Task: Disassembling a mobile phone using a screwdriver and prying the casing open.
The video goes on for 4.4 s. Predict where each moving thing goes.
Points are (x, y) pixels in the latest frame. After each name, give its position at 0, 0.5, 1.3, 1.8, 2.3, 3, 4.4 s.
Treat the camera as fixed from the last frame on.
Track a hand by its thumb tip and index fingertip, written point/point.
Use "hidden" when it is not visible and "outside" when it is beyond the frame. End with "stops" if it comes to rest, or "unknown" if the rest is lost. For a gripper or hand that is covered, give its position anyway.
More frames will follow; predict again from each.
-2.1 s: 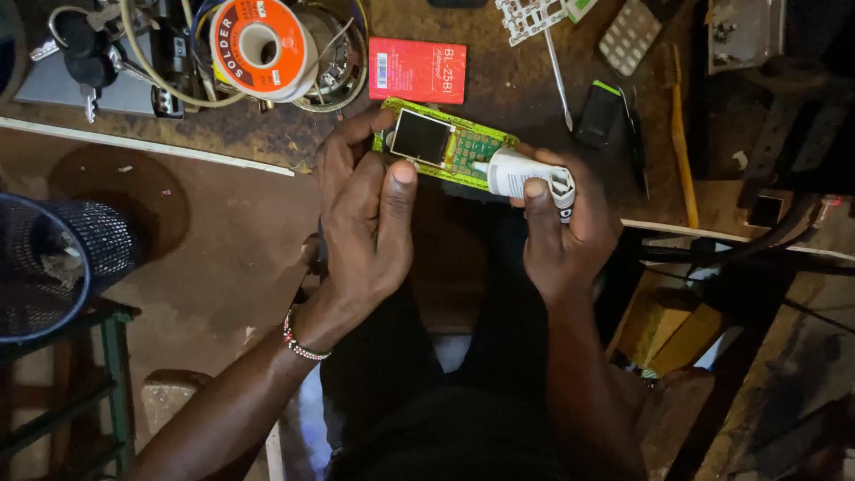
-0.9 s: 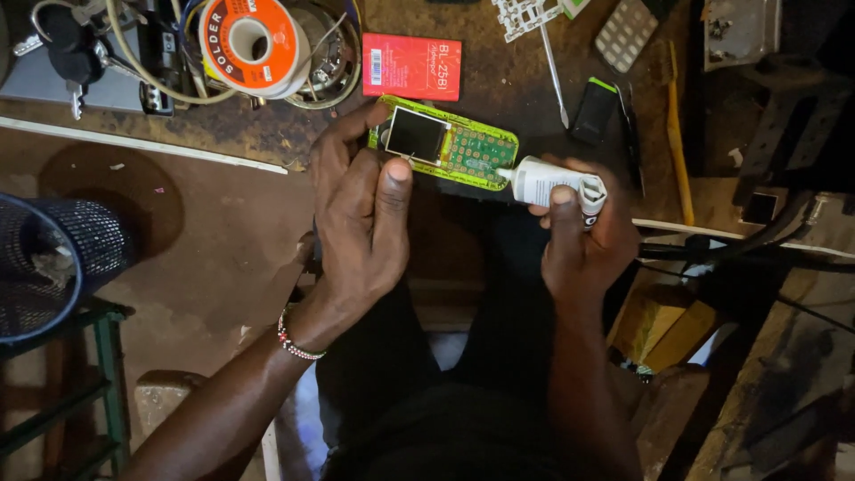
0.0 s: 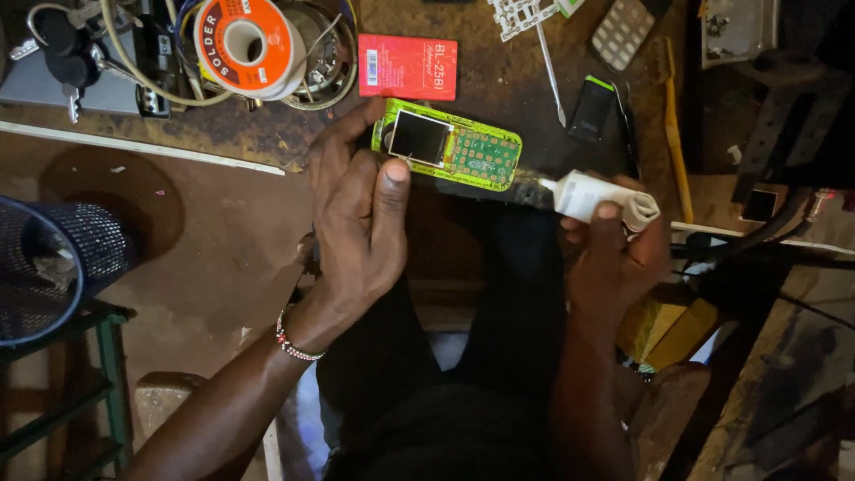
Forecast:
white squeeze tube: (601, 202) (549, 280) (574, 272) (573, 274) (581, 276) (551, 277) (526, 290)
left hand: (395, 165)/(398, 190) (510, 299)/(480, 302) (499, 287)/(480, 298) (502, 278)/(481, 291) (511, 275)/(507, 276) (502, 269)/(501, 274) (489, 239)/(474, 282)
right hand: (611, 201)/(622, 184) (546, 296)/(539, 254) (559, 282)/(569, 243) (557, 286)/(568, 247) (561, 283)/(579, 251) (531, 281)/(549, 258) (500, 291)/(534, 260)

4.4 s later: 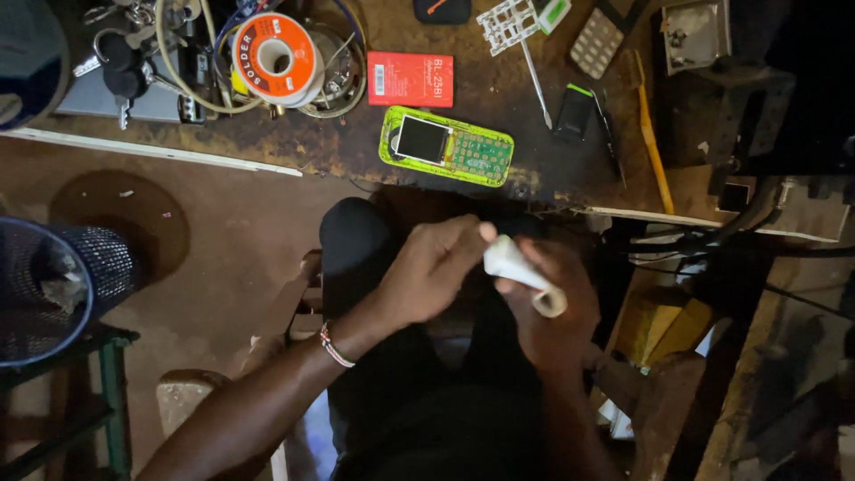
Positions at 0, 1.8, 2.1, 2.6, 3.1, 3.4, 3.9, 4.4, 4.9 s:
green-handled soldering iron: hidden hidden (693, 113) (554, 255) (604, 251) (596, 212) (570, 208) stops
left hand: (485, 224)/(473, 265) (489, 250)/(491, 218) (514, 286)/(521, 275) (522, 354)/(527, 350) (475, 209)/(464, 166) (483, 191)/(478, 127) (481, 172)/(475, 120) stops
right hand: (498, 278)/(527, 247) outside/(604, 4) (724, 134)/(756, 126) (575, 275)/(542, 269) (592, 264)/(589, 227) (549, 192)/(561, 184) (524, 180)/(526, 178) stops

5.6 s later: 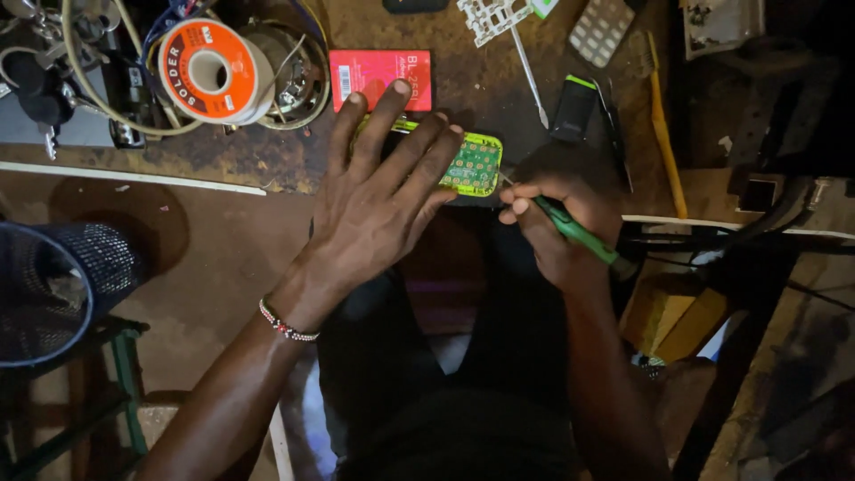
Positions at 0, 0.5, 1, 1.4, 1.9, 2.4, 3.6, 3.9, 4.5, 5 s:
right hand: (519, 193)/(519, 194) (519, 193)/(518, 193) (519, 192)/(518, 189) (520, 191)/(515, 190) (521, 193)/(518, 193) (523, 196)/(523, 196) (519, 207)/(516, 210) stops

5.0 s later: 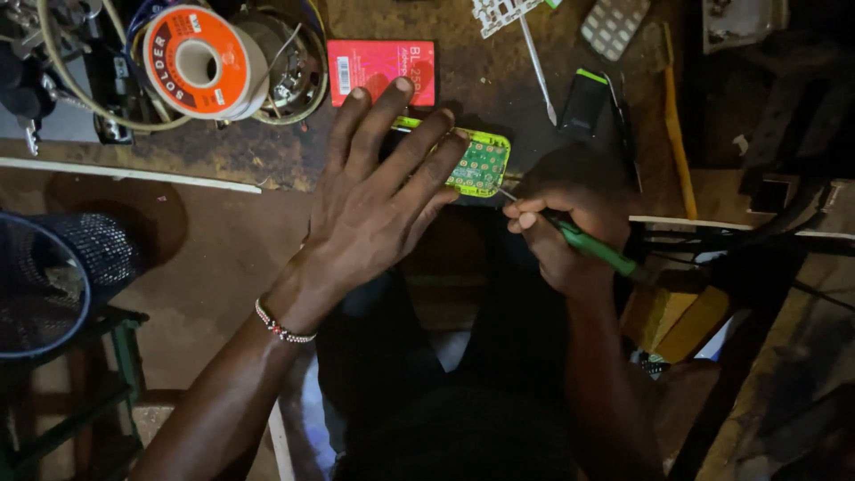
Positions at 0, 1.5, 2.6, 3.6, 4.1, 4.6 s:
green-handled soldering iron: (584, 240) (587, 240) (576, 243) (574, 228) (572, 224) (583, 233)
right hand: (521, 207)/(519, 210) (526, 207)/(525, 207) (513, 209)/(509, 208) (525, 185)/(531, 182) (523, 186)/(525, 182) (537, 192)/(543, 189)

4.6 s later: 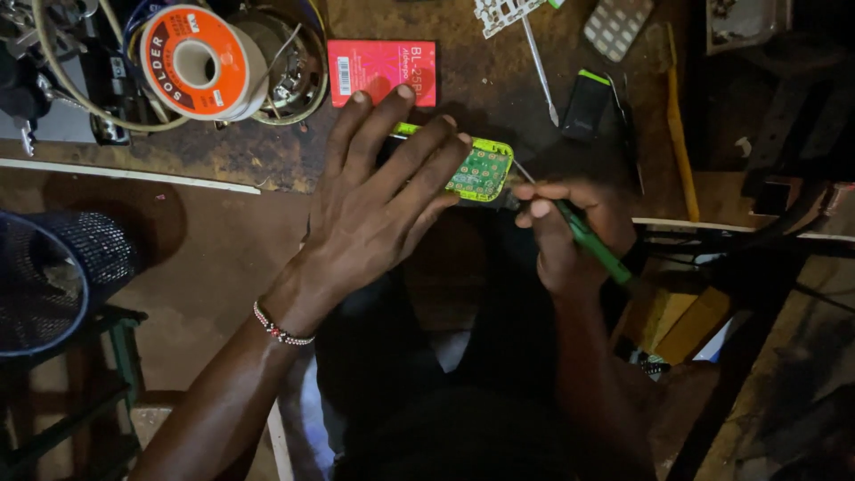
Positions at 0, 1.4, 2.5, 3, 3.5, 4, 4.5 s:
right hand: (539, 194)/(546, 191) (525, 195)/(527, 190) (524, 189)/(524, 189) (528, 188)/(522, 186) (530, 189)/(530, 188) (531, 191)/(533, 191) (541, 200)/(546, 195)

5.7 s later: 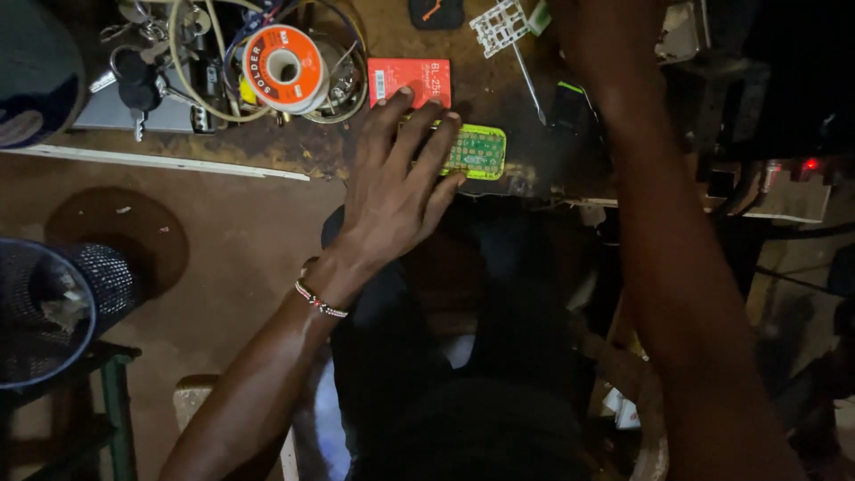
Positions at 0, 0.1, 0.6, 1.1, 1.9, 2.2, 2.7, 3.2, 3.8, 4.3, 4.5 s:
white keypad membrane: (501, 27) (501, 27) (509, 26) (509, 92) (503, 211) (522, 167) (492, 150) stops
left hand: (465, 171)/(455, 120) (461, 167)/(452, 119) (422, 150)/(430, 113) (444, 151)/(445, 135) (479, 197)/(478, 206) (466, 173)/(471, 115) (463, 174)/(469, 118) (460, 176)/(460, 132) stops

